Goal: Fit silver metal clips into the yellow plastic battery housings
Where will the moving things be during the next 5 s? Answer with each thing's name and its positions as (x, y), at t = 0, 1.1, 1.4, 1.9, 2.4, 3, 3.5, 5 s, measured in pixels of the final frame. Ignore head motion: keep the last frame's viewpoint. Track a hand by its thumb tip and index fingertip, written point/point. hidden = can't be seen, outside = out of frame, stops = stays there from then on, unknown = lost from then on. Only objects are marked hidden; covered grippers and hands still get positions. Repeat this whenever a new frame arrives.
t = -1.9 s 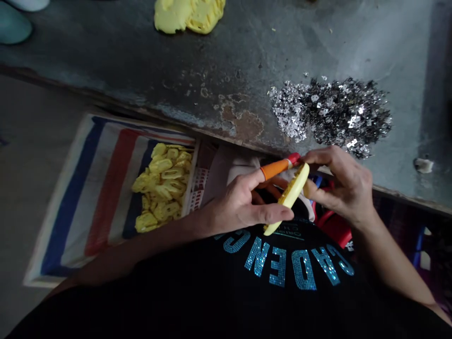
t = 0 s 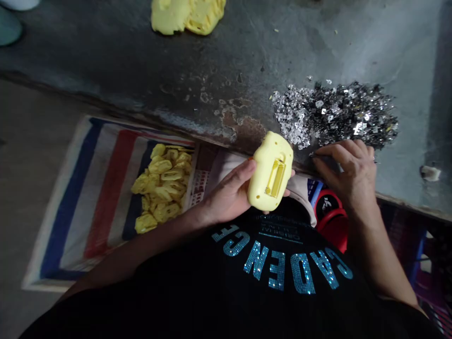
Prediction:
yellow plastic battery housing: (270, 171) (280, 190) (280, 190) (282, 190) (293, 199) (256, 164) (259, 164) (282, 194)
left hand: (254, 158)/(284, 153) (269, 169)/(300, 174) (273, 170)/(303, 176) (273, 174)/(300, 172) (288, 217)/(295, 187) (242, 160)/(258, 149) (245, 153)/(264, 154) (272, 181)/(293, 176)
right hand: (310, 156)/(311, 155) (300, 186)/(289, 187) (298, 188)/(285, 185) (303, 186)/(302, 174) (296, 194)/(307, 167) (312, 149)/(300, 146) (311, 170)/(306, 169) (294, 183)/(300, 185)

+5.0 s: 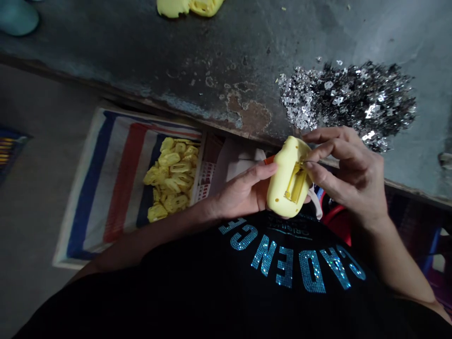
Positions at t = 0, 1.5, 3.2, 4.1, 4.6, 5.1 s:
yellow plastic battery housing: (173, 7) (173, 7) (202, 4) (236, 71) (278, 211) (285, 192)
yellow plastic battery housing: (206, 7) (206, 7) (228, 18) (212, 49) (203, 67) (203, 67)
left hand: (279, 162)/(300, 160) (290, 172)/(296, 157) (171, 144)/(176, 136) unknown
right hand: (302, 165)/(308, 168) (301, 173)/(299, 141) (252, 24)/(249, 28) (251, 97)/(255, 100) (387, 148)/(385, 146) (394, 152)/(390, 149)

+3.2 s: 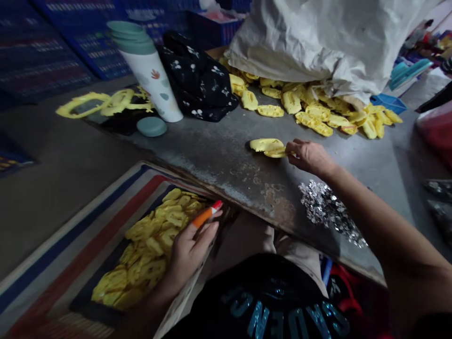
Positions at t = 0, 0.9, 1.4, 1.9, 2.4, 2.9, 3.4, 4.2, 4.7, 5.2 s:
yellow plastic battery housing: (265, 144) (292, 192) (328, 318) (334, 297) (333, 285) (331, 285) (329, 285) (344, 295) (345, 285) (323, 253)
yellow plastic battery housing: (277, 152) (266, 165) (259, 174) stops
small silver metal clip: hidden hidden hidden (387, 247) (345, 261) (340, 263) hidden hidden hidden hidden
right hand: (289, 156)/(287, 157) (291, 202)/(294, 205) (385, 249)/(383, 246) (392, 255)/(388, 252) (344, 268)/(346, 267) (343, 271)/(338, 269) (345, 275)/(340, 266) (337, 274)/(341, 262) (337, 273)/(342, 259) (333, 252)/(328, 245)

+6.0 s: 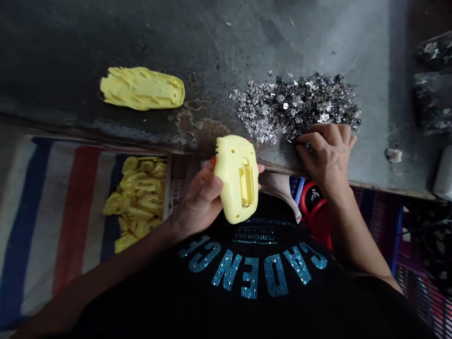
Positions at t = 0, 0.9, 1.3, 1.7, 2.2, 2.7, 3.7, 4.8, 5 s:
yellow plastic battery housing: (237, 178) (248, 183) (238, 183) (239, 183) (247, 189) (245, 196) (248, 197) (260, 198) (262, 202)
small silver metal clip: hidden hidden hidden hidden (262, 183) (253, 186) hidden hidden hidden
left hand: (214, 175)/(248, 150) (232, 163)/(262, 164) (222, 160)/(257, 163) (222, 157)/(257, 161) (230, 164)/(263, 161) (230, 170)/(274, 171) (229, 167)/(277, 176) (251, 187)/(276, 173) (249, 184)/(278, 174)
right hand: (299, 143)/(296, 142) (293, 161)/(293, 159) (287, 159)/(282, 155) (284, 157)/(279, 154) (270, 184)/(262, 189) (264, 189)/(248, 191) (276, 191)/(256, 192) (292, 193)/(277, 195) (289, 197)/(271, 199)

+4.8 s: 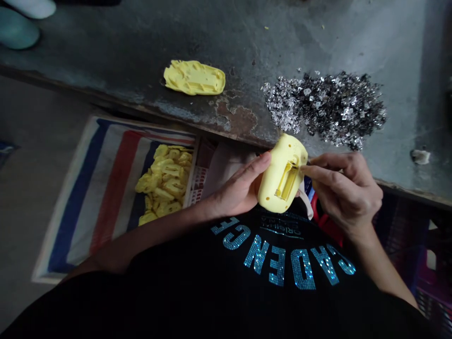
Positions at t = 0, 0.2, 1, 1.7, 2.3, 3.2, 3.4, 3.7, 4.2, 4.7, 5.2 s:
yellow plastic battery housing: (282, 173) (284, 176) (288, 175) (278, 162) (249, 140) (264, 149) (268, 153) (276, 158) (284, 167) (286, 173) (286, 169)
left hand: (279, 156)/(297, 156) (278, 152)/(299, 157) (293, 178)/(295, 157) (269, 168)/(274, 151) (233, 134)/(258, 131) (256, 144)/(277, 141) (259, 145)/(280, 143) (270, 145)/(286, 150) (278, 144)/(303, 158) (278, 149)/(305, 160) (281, 156)/(293, 157)
right hand: (311, 175)/(299, 170) (308, 178)/(292, 173) (291, 174)/(293, 143) (300, 160)/(305, 137) (313, 152)/(310, 151) (316, 144)/(315, 147) (320, 144)/(320, 147) (323, 143)/(321, 146) (310, 158)/(305, 158) (301, 159)/(303, 161) (299, 160)/(299, 165)

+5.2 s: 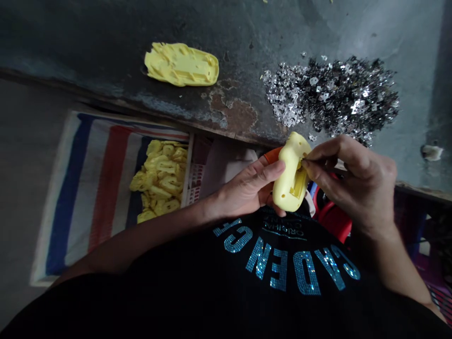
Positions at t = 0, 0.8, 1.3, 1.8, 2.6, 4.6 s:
yellow plastic battery housing: (182, 65) (182, 65) (182, 65) (182, 65) (182, 65) (175, 133)
left hand: (288, 160)/(298, 157) (275, 160)/(294, 155) (273, 150)/(307, 161) (275, 160)/(305, 162) (278, 158)/(306, 161) unknown
right hand: (306, 161)/(307, 168) (299, 159)/(293, 162) (306, 168)/(289, 160) (312, 176)/(293, 163) (319, 171)/(304, 169) (209, 151)/(196, 118)

